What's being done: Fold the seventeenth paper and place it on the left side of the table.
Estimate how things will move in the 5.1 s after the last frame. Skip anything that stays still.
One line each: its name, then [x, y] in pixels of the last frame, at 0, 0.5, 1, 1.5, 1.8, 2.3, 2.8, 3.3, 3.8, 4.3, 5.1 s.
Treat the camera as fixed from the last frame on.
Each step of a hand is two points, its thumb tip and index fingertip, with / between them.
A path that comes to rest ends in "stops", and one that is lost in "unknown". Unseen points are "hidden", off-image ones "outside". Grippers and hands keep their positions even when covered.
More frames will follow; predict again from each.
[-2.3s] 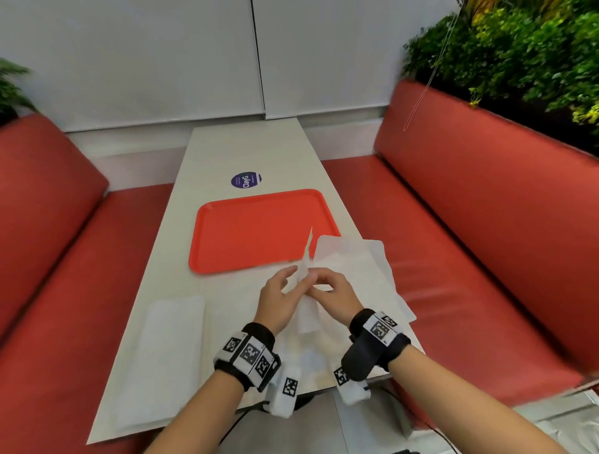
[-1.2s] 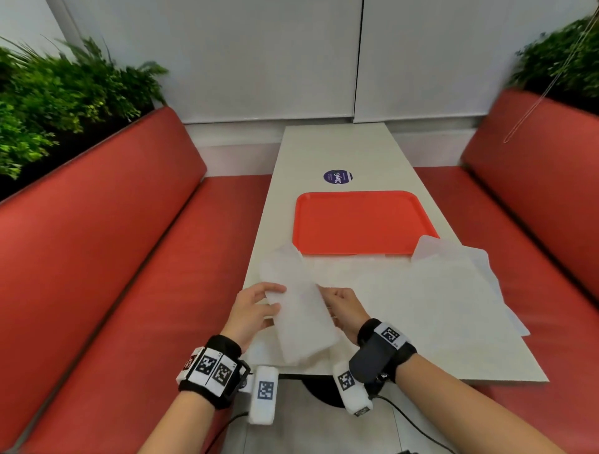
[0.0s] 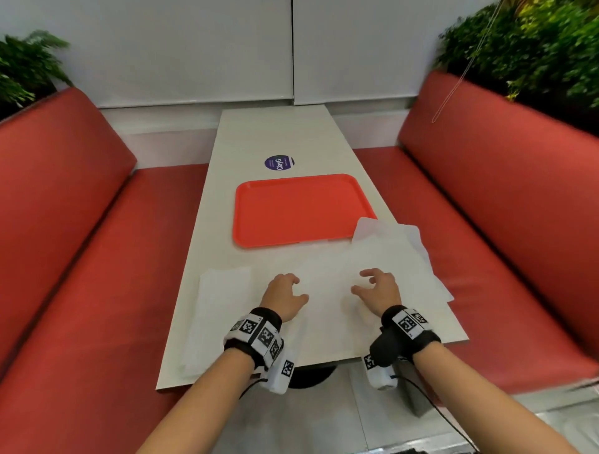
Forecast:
white paper sheet: [328, 295] [347, 294] [346, 283] [299, 289] [278, 302] [220, 296] [218, 314] [224, 312] stops
white paper sheet: hidden hidden hidden hidden hidden hidden hidden hidden hidden [367, 290] [385, 264]
left hand: [307, 293]/[297, 278] [333, 293]/[300, 260] [343, 265]/[334, 263] [274, 277]/[270, 274] [277, 289]/[280, 283] [210, 302]/[207, 277] [209, 314]/[197, 294] [196, 309]/[185, 305] [237, 298]/[214, 276] [337, 278]/[321, 268] [371, 260]/[355, 230]
right hand: [352, 287]/[361, 275] [378, 303]/[390, 287] [380, 288]/[393, 278] [326, 278]/[325, 278] [283, 275]/[281, 273] [239, 291]/[247, 262] [235, 314]/[234, 295] [233, 297]/[259, 280] [292, 288]/[306, 270] [399, 304]/[397, 285] [398, 272]/[411, 254]

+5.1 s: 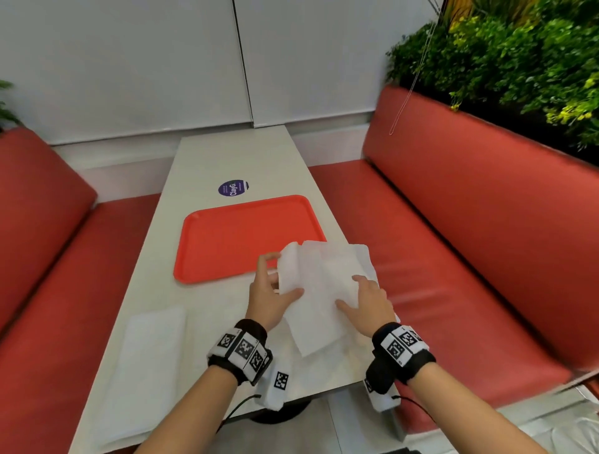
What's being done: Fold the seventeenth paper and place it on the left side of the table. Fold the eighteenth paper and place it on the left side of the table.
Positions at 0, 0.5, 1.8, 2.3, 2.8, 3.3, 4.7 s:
white paper sheet: [321, 292] [250, 296] [122, 347] [119, 380] [117, 375] stops
white paper sheet: hidden hidden hidden hidden hidden [259, 338] [234, 327]
left hand: [301, 291]/[282, 261] [232, 302]/[200, 281] [133, 347]/[128, 323] [126, 386]/[122, 354] [201, 347]/[199, 328] [243, 352]/[215, 325] [214, 328]/[185, 294]
right hand: [337, 299]/[353, 277] [284, 288]/[283, 286] [165, 337]/[169, 310] [155, 375]/[165, 345] [246, 340]/[261, 315] [271, 335]/[295, 307] [252, 302]/[256, 299]

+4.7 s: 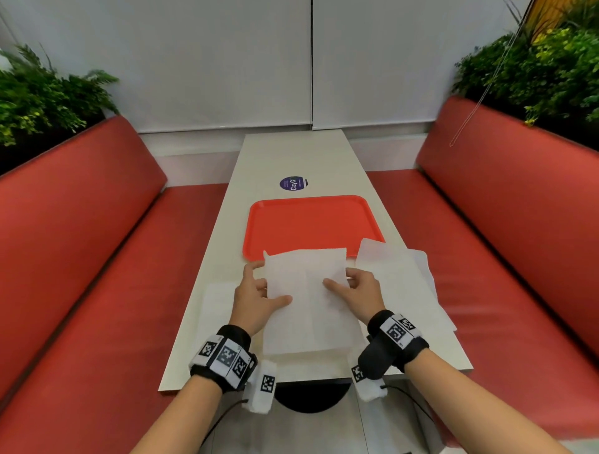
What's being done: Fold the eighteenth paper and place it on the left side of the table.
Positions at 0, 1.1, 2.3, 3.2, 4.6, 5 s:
white paper sheet: [308, 300] [227, 330] [220, 316] stops
white paper sheet: hidden hidden [333, 312] [369, 310] [359, 298] [336, 301]
left hand: [292, 297]/[269, 265] [213, 330]/[211, 319] [278, 296]/[277, 279] [355, 314]/[326, 289] [335, 293]/[329, 297] [322, 278]/[328, 280]
right hand: [325, 281]/[328, 279] [234, 311]/[251, 290] [330, 307]/[334, 295] [387, 294]/[392, 294] [390, 288]/[400, 295] [348, 279]/[355, 285]

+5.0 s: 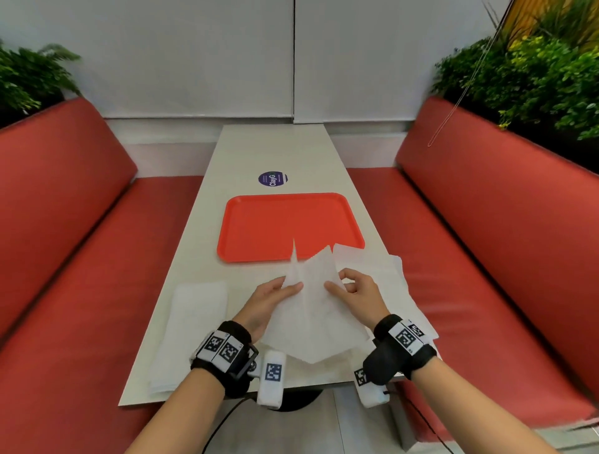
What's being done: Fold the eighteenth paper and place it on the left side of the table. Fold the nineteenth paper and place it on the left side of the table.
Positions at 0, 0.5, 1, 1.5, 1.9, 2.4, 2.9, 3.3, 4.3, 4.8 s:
white paper sheet: [314, 306] [238, 331] [176, 333] [189, 333] [187, 327] [187, 327] [187, 327] [187, 327] [187, 327] hidden
white paper sheet: hidden [380, 307] [380, 307] [380, 307] [380, 307] [380, 307] [384, 297] [378, 271] [250, 309] [182, 335]
left hand: [300, 283]/[306, 284] [223, 332]/[216, 302] [168, 330]/[168, 291] [179, 338]/[174, 309] [253, 318]/[251, 300] [331, 333]/[321, 299] [335, 324]/[321, 299] [349, 280]/[353, 289] [234, 312]/[233, 290] [169, 335]/[167, 305]
right hand: [326, 283]/[334, 288] [262, 292]/[256, 314] [203, 318]/[209, 299] [212, 326]/[223, 302] [299, 307]/[307, 296] [402, 324]/[425, 310] [405, 289]/[404, 291] [412, 273]/[411, 265] [267, 303]/[263, 294] [203, 323]/[198, 298]

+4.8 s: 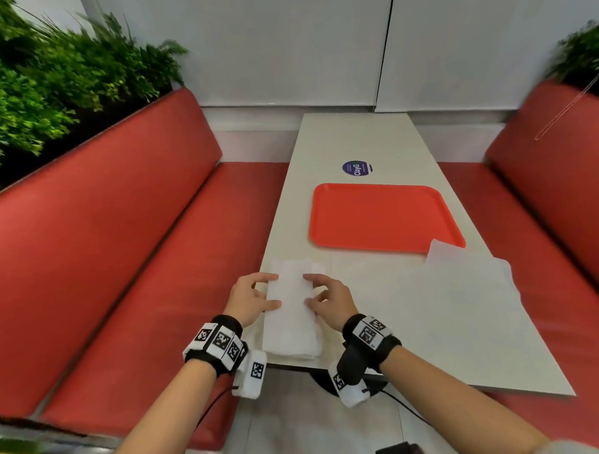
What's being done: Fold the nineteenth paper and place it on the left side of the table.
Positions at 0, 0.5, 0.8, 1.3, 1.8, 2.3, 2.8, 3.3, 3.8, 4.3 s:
white paper sheet: [291, 307] [299, 309] [297, 289] [297, 289] [297, 289] [297, 289] [297, 289] [297, 289] [297, 289] hidden
white paper sheet: [468, 292] [468, 292] [468, 292] [468, 292] [490, 282] [496, 241] [395, 262] [378, 290] [341, 294] [302, 296]
left hand: [281, 305]/[279, 278] [286, 303]/[285, 283] [370, 290]/[369, 277] [452, 283]/[443, 271] [434, 260]/[452, 251] [458, 228]/[458, 210] [365, 254]/[358, 229] [378, 268]/[370, 232] [320, 282]/[310, 269] [291, 275]/[289, 264]
right hand: [309, 299]/[304, 275] [317, 299]/[317, 284] [403, 299]/[405, 286] [490, 335]/[502, 313] [488, 335]/[498, 314] [497, 277]/[533, 255] [411, 265]/[411, 263] [367, 283]/[368, 270] [347, 285]/[339, 275] [312, 288]/[325, 257]

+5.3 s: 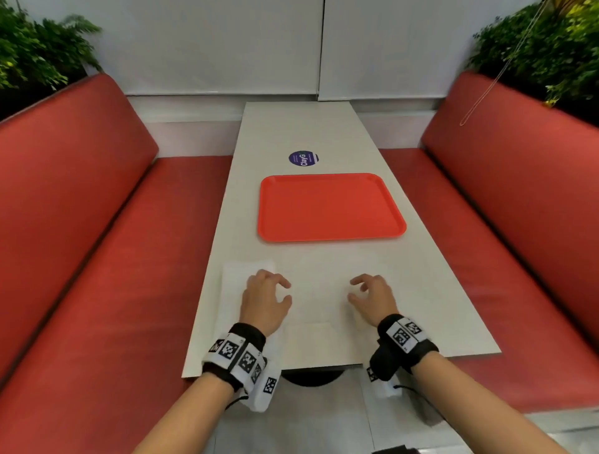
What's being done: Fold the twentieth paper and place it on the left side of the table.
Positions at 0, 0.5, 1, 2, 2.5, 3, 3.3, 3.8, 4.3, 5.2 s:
white paper sheet: [342, 300] [342, 300] [363, 289] [374, 292] [289, 303] [246, 308] stops
white paper sheet: hidden hidden hidden hidden hidden [339, 296] [339, 296] [339, 296] [346, 293] [366, 273]
left hand: [289, 294]/[291, 286] [326, 316]/[323, 284] [321, 315]/[318, 280] [364, 269]/[374, 287] [264, 312]/[271, 289] [227, 310]/[226, 282] [229, 313]/[228, 288] [323, 291]/[308, 273] [327, 296]/[309, 271] [358, 262]/[344, 255]
right hand: [350, 293]/[352, 283] [382, 298]/[396, 288] [379, 280]/[381, 277] [385, 292]/[385, 270] [314, 265]/[304, 278] [258, 303]/[254, 286] [261, 304]/[263, 287] [364, 285]/[381, 269] [358, 296]/[374, 273] [377, 260]/[372, 251]

